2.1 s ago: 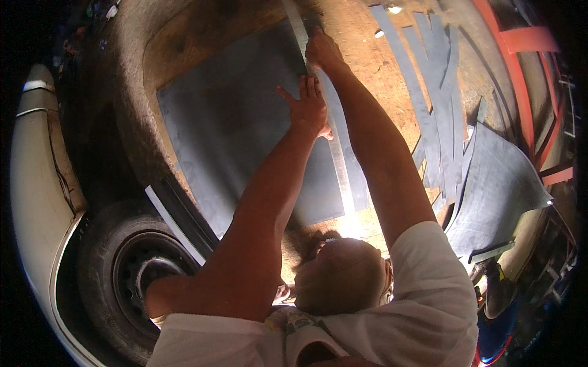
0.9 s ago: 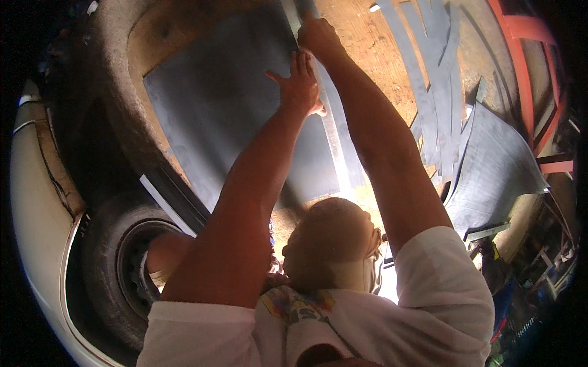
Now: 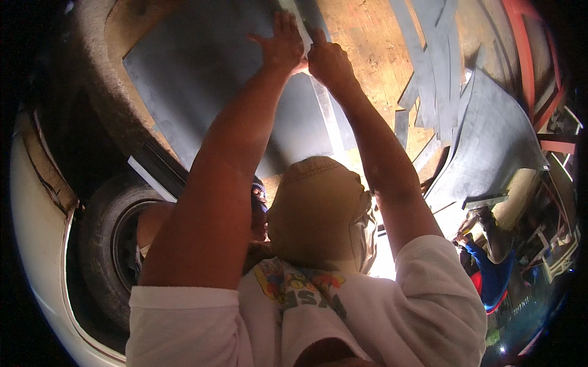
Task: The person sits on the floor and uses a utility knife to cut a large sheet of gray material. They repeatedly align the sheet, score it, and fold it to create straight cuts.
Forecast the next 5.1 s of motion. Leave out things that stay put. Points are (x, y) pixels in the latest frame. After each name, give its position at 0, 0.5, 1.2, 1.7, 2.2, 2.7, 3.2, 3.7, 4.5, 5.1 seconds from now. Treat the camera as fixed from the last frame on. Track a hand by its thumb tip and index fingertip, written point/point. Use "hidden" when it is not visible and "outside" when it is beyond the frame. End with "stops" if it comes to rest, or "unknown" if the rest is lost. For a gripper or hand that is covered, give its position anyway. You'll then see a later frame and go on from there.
utility knife: (311, 32) (326, 81) (324, 82) (328, 83) (338, 123) (337, 122) (343, 153) (339, 132) (328, 90) (333, 106)
long metal ruler: (312, 72) (316, 75) (314, 85) (323, 91) (327, 108) (328, 112) (331, 122) (326, 116) (323, 104) (325, 105)
left hand: (310, 58)/(291, 16) (309, 71)/(287, 17) (300, 70)/(292, 38) (321, 93)/(307, 44) (320, 97)/(308, 49) (324, 110)/(310, 60) (324, 112)/(310, 63) (324, 113)/(308, 63) (320, 104)/(309, 63) (325, 112)/(310, 63)
right hand: (313, 51)/(317, 33) (328, 100)/(334, 86) (326, 99)/(331, 84) (330, 102)/(336, 89) (339, 140)/(345, 129) (339, 138)/(344, 124) (342, 169)/(347, 155) (360, 184)/(365, 166) (327, 106)/(334, 89) (334, 123)/(341, 113)

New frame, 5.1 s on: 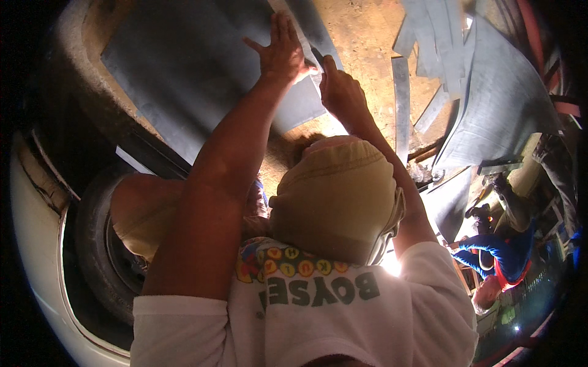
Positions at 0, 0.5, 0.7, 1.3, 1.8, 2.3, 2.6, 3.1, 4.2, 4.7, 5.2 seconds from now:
utility knife: (319, 59) (334, 77) (378, 47) (369, 47) stops
long metal ruler: (308, 57) (300, 53) (290, 8) (272, 33) stops
gray rubber strip: hidden hidden hidden hidden (328, 0) (325, 1) outside (373, 157) (432, 22) stops
left hand: (313, 68)/(288, 19) (313, 70)/(283, 18) (323, 69)/(303, 17) outside outside outside outside outside (214, 15)/outside (210, 9)/outside (213, 9)/outside
right hand: (322, 78)/(329, 66) (342, 102)/(346, 84) (377, 67)/(388, 43) (308, 16)/outside outside outside (343, 26)/(326, 18) (407, 230)/(406, 226) (415, 196)/(432, 170) (424, 226)/(435, 214) (456, 253)/(470, 253)

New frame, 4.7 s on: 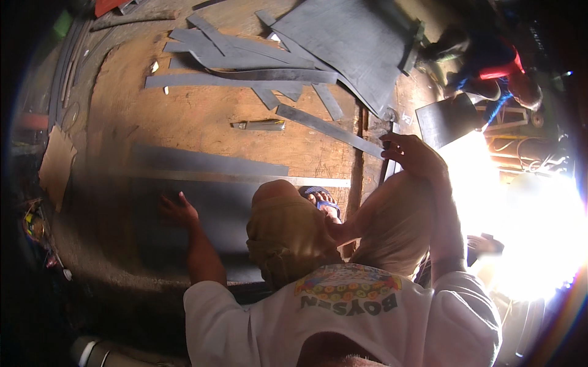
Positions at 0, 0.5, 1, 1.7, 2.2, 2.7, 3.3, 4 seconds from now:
left hand: (180, 192)/(160, 195) (182, 190)/(161, 194) (185, 189)/(165, 192) (180, 193)/(161, 196) (179, 194)/(160, 198) (184, 188)/(165, 192) (214, 193)/(190, 196) (217, 195)/(193, 198)
right hand: (385, 153)/(385, 139) (410, 136)/(413, 123) (383, 132)/(373, 107) (372, 191)/(359, 158) (366, 190)/(356, 157) (358, 207)/(345, 173) (358, 168)/(351, 143) (268, 137)/(280, 135)

